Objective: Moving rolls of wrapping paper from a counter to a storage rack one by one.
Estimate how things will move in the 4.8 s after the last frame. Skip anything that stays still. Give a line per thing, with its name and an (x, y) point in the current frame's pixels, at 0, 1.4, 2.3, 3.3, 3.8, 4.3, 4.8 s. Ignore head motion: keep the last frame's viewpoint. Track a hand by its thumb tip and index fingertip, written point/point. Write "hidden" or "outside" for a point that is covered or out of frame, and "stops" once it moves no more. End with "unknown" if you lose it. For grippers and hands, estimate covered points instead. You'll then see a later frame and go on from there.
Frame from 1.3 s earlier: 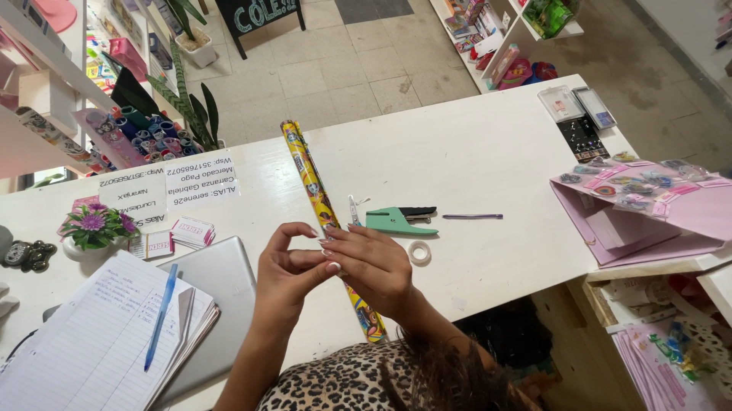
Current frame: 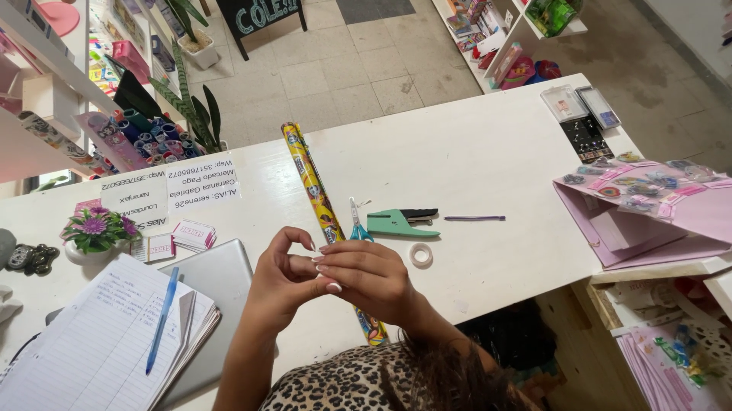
small crumpled white paper wad: hidden hidden (266, 350) outside hidden hidden hidden
left hand: (339, 285)/(312, 251) (330, 282)/(310, 242) (277, 348)/(257, 332) outside outside outside outside
right hand: (323, 282)/(319, 272) (323, 292)/(315, 269) (248, 373)/(242, 346) outside outside outside outside

